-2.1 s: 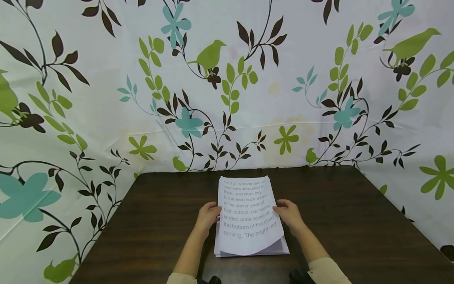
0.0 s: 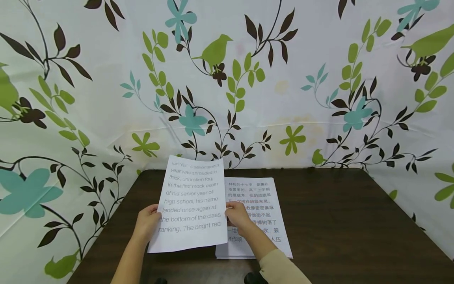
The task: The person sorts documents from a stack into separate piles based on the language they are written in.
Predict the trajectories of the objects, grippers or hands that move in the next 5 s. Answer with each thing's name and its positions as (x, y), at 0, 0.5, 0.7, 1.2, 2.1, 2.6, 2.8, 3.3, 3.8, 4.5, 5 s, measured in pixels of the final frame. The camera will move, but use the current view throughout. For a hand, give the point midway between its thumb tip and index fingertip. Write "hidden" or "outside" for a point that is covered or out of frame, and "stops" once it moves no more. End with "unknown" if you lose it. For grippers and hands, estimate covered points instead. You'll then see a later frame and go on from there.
white sheet with English text: (192, 201) (180, 209) (180, 210) (178, 216) stops
left hand: (156, 212) (143, 218) (142, 220) (142, 225) (146, 219) (173, 203) (185, 201) (207, 203) (217, 209) (220, 215) (222, 214)
right hand: (222, 213) (207, 218) (206, 221) (201, 227) (213, 220) (230, 210) (241, 205) (261, 204) (274, 207) (279, 216) (279, 215)

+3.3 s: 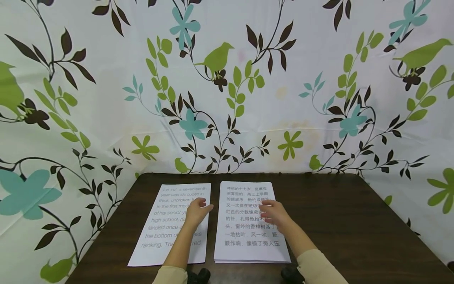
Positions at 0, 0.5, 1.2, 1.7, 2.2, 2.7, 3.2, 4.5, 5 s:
white sheet with Chinese text: (250, 219) (250, 219) (249, 219) (250, 218) (250, 219) (249, 222) (254, 219) (308, 201) (324, 206)
left hand: (206, 206) (216, 212) (219, 219) (221, 217) (218, 220) (216, 230) (220, 224) (271, 207) (290, 213)
right hand: (260, 207) (273, 210) (278, 220) (277, 218) (279, 220) (278, 231) (285, 227) (345, 213) unknown

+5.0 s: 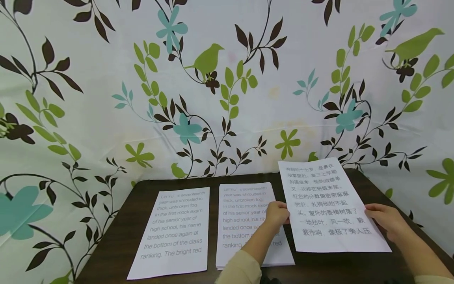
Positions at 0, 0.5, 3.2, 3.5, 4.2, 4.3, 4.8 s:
white sheet with Chinese text: (324, 204) (329, 210) (325, 221) stops
left hand: (290, 213) (298, 220) (265, 212) (259, 211) (237, 206) (233, 205) (217, 207)

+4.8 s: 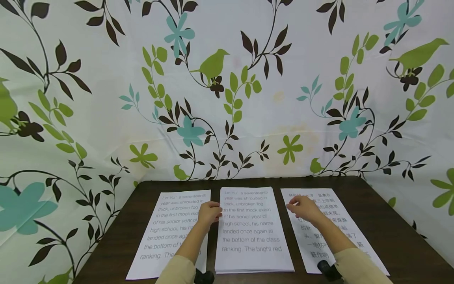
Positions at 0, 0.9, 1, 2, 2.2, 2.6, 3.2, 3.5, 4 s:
left hand: (218, 209) (214, 220) stops
right hand: (289, 209) (279, 223) (279, 223) (278, 222) (279, 219) (277, 228) (278, 229) (279, 228) (280, 222)

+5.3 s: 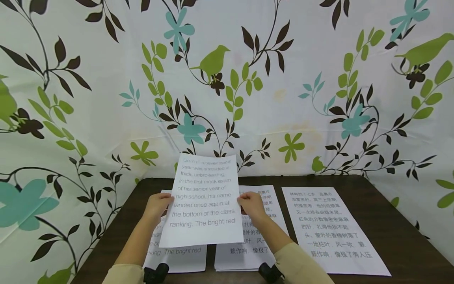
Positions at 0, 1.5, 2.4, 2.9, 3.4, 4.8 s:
white sheet with English text: (205, 196) (176, 222) (176, 227) stops
left hand: (169, 199) (140, 221) (139, 229) (136, 228) unknown
right hand: (236, 201) (203, 226) (202, 233) (205, 232) (221, 218) (278, 211)

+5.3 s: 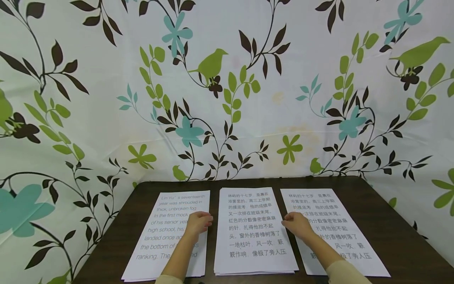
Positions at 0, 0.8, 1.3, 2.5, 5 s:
white sheet with Chinese text: (251, 226) (250, 226) (249, 227) (250, 225) (327, 220)
left hand: (208, 220) (215, 226) (218, 224) (218, 224) (294, 221)

